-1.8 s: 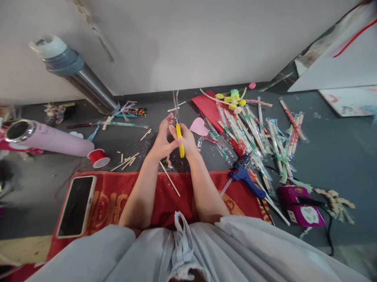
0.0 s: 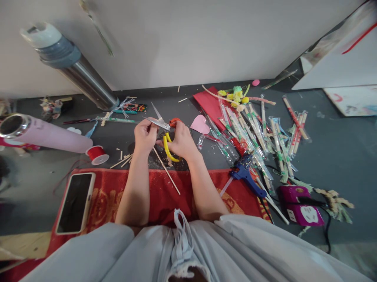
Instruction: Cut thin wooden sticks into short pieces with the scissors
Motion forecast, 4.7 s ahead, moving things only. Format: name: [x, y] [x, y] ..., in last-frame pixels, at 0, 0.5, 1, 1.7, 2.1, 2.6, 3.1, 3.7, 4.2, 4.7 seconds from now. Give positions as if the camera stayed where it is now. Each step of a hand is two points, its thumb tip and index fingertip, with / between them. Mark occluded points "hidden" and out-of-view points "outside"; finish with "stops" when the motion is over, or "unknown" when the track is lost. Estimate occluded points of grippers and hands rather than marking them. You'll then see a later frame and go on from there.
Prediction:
scissors with yellow and red handles: [166, 127] [166, 128] [165, 127] [166, 126] [179, 123] [179, 122] [174, 122] [166, 125] [167, 125] [165, 128]
short thin wooden stick: hidden [157, 121] [155, 121] [157, 118] [173, 106] [174, 106] [167, 108] [156, 119] stops
left hand: [160, 119]/[159, 127] [158, 120]/[156, 131] [156, 120]/[152, 130] [156, 117]/[157, 125] [186, 156]/[181, 116] [188, 152]/[178, 116] [174, 142]/[169, 113] [160, 121]/[158, 126] [159, 122]/[160, 127] [157, 121]/[155, 132]
right hand: [157, 140]/[170, 124] [158, 139]/[168, 126] [158, 138]/[166, 128] [159, 134]/[167, 130] [169, 124]/[173, 133] [169, 124]/[171, 131] [165, 126]/[172, 128] [160, 136]/[170, 124] [158, 136]/[170, 123] [156, 140]/[165, 127]

